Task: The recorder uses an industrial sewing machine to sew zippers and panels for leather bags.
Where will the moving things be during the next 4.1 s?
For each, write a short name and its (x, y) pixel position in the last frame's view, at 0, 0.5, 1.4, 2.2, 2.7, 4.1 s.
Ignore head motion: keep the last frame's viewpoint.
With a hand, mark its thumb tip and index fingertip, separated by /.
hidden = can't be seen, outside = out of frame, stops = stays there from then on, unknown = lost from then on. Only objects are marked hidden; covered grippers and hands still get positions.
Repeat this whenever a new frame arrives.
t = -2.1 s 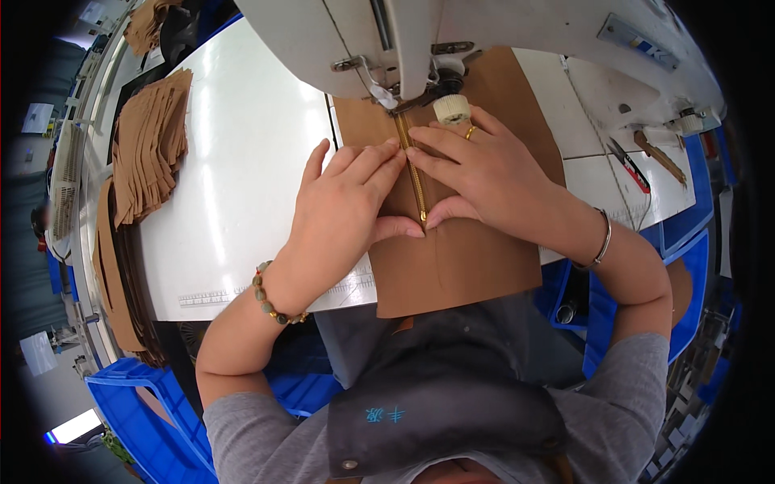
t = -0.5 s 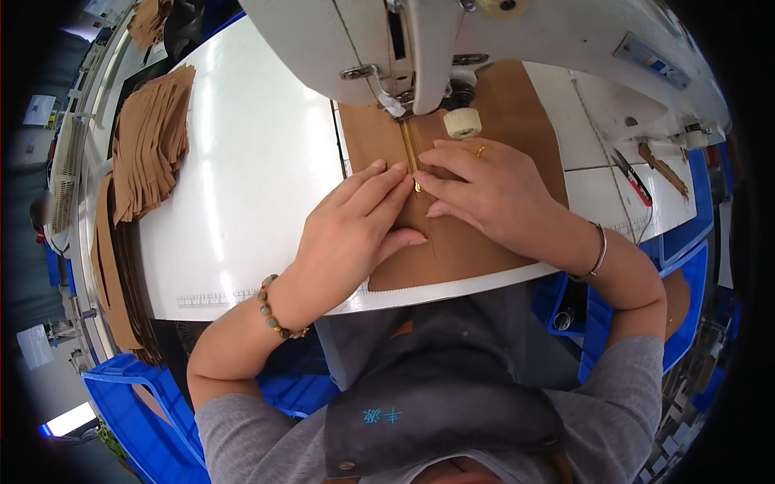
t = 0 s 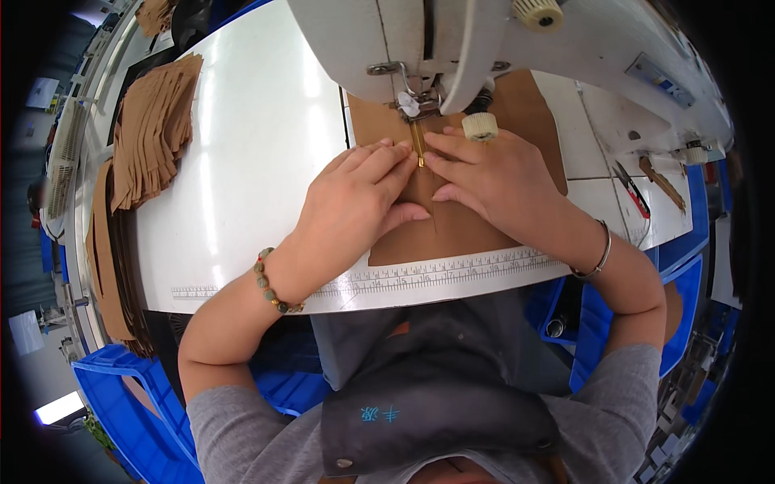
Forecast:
large brown bag panel with zipper: (451, 151) (449, 136) (451, 135) (436, 117) (447, 134) (452, 136)
left hand: (416, 216)/(412, 155) (414, 181)/(404, 130) (360, 157)/(400, 126) (398, 160)/(402, 150) (388, 187)/(383, 183) (410, 194)/(408, 145)
right hand: (443, 199)/(436, 162) (439, 176)/(431, 135) (440, 213)/(427, 190) (473, 146)/(478, 134) (435, 178)/(420, 147) (433, 173)/(430, 149)

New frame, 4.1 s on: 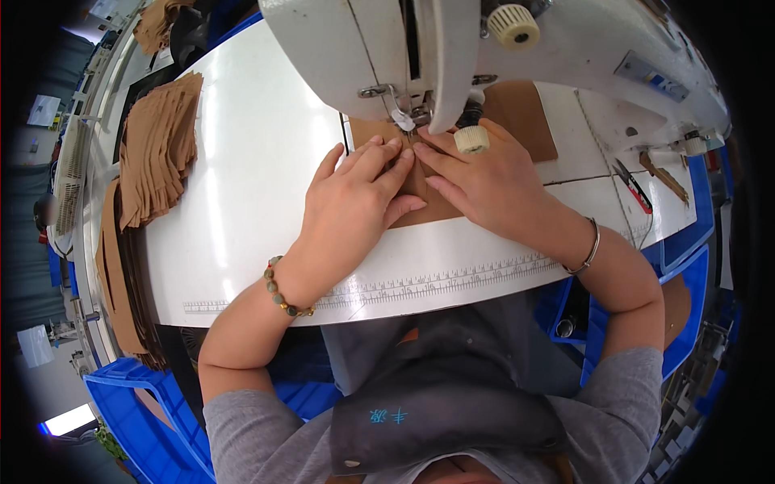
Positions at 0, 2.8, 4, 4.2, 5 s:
large brown bag panel with zipper: (451, 145) (457, 149) (477, 195) (478, 195) (475, 189)
left hand: (412, 204)/(408, 156) (421, 190)/(407, 140) (418, 230)/(401, 149) (422, 236)/(396, 150) (421, 227)/(396, 144)

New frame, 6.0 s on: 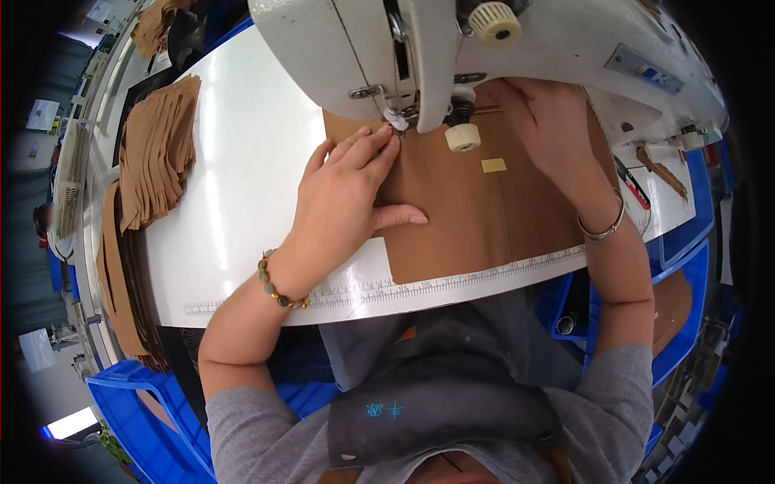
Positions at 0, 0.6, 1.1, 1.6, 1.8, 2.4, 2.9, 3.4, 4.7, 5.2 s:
large brown bag panel with zipper: (472, 181) (474, 181) (475, 172) (493, 165) (492, 160) (482, 165) (475, 185) (470, 260) (444, 285) (681, 316)
red and black thread snips: (632, 184) (632, 184) (632, 184) (632, 184) (632, 184) (632, 184) (655, 182) (505, 185) (623, 177) (623, 177)
left hand: (418, 220)/(392, 139) (418, 222)/(392, 140) (409, 203)/(391, 138) (392, 187)/(396, 147) (394, 189)/(400, 150) (410, 210)/(388, 146) (428, 257)/(412, 179) (430, 348)/(426, 286) (371, 337)/(351, 296) (303, 284)/(274, 250)
right hand: (467, 92)/(471, 85) (472, 114)/(495, 113) (406, 272)/(407, 235) (275, 223)/(363, 71) (310, 221)/(341, 130) (589, 179)/(589, 166) (667, 188)/(664, 180) (520, 201)/(521, 179) (473, 268)/(501, 245) (695, 344)/(691, 346)

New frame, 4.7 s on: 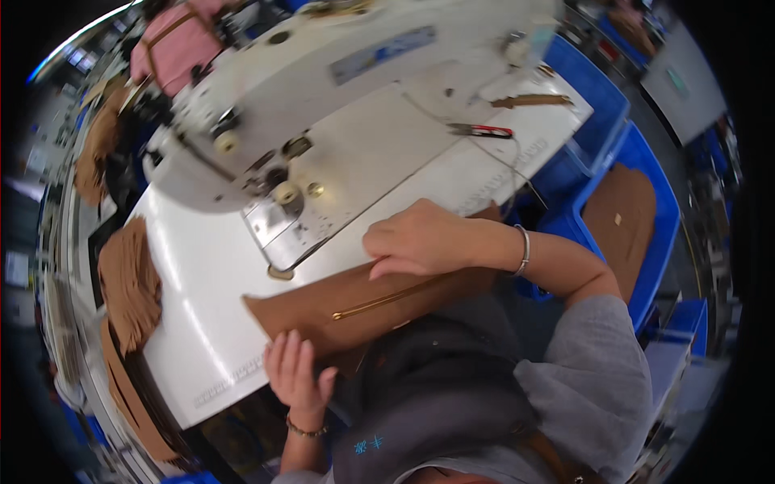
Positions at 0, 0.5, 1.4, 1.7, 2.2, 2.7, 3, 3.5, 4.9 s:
large brown bag panel with zipper: (375, 302) (635, 198) (602, 204) stops
brown zipper with gold teeth: (533, 100) (533, 100) (574, 155) (427, 229) (364, 277) (363, 276) (364, 272) (362, 299) (355, 241)
small brown fabric pocket piece: hidden hidden hidden hidden hidden (119, 295) (103, 307) (296, 300) (338, 272)
left hand: (335, 367)/(304, 340) (267, 345)/(236, 326) (272, 263)/(253, 236) (306, 237)/(282, 212) (269, 214)/(254, 200) (120, 309)/(120, 311) (92, 312)/(93, 308) (279, 325)/(283, 300) (297, 267)/(297, 229)
right hand: (379, 276)/(392, 248) (672, 208)/(671, 213) (568, 117)/(562, 104) (421, 204)/(396, 195) (363, 269)/(340, 265) (363, 264)/(339, 261) (364, 260)/(341, 257) (354, 265)/(334, 263) (327, 226)/(311, 219)

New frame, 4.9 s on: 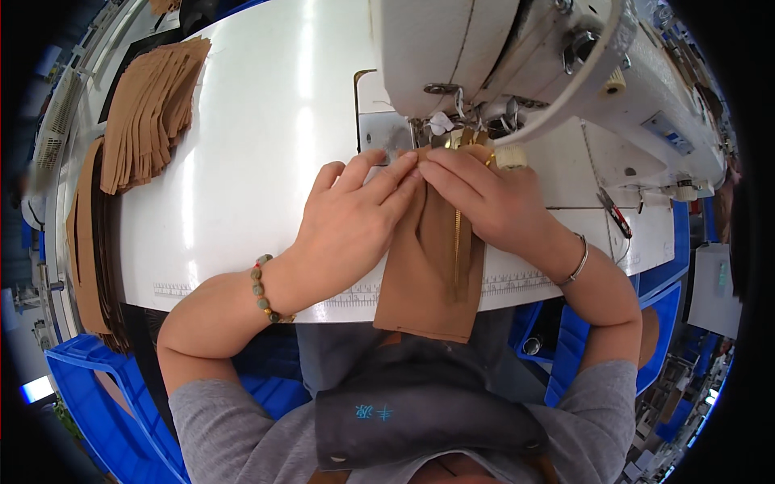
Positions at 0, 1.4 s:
brown zipper with gold teeth: (460, 224) (475, 259)
small brown fabric pocket piece: (430, 248) (437, 227)
left hand: (379, 209)/(412, 171) (394, 333)/(410, 306)
right hand: (450, 192)/(442, 174) (454, 261)/(425, 249)

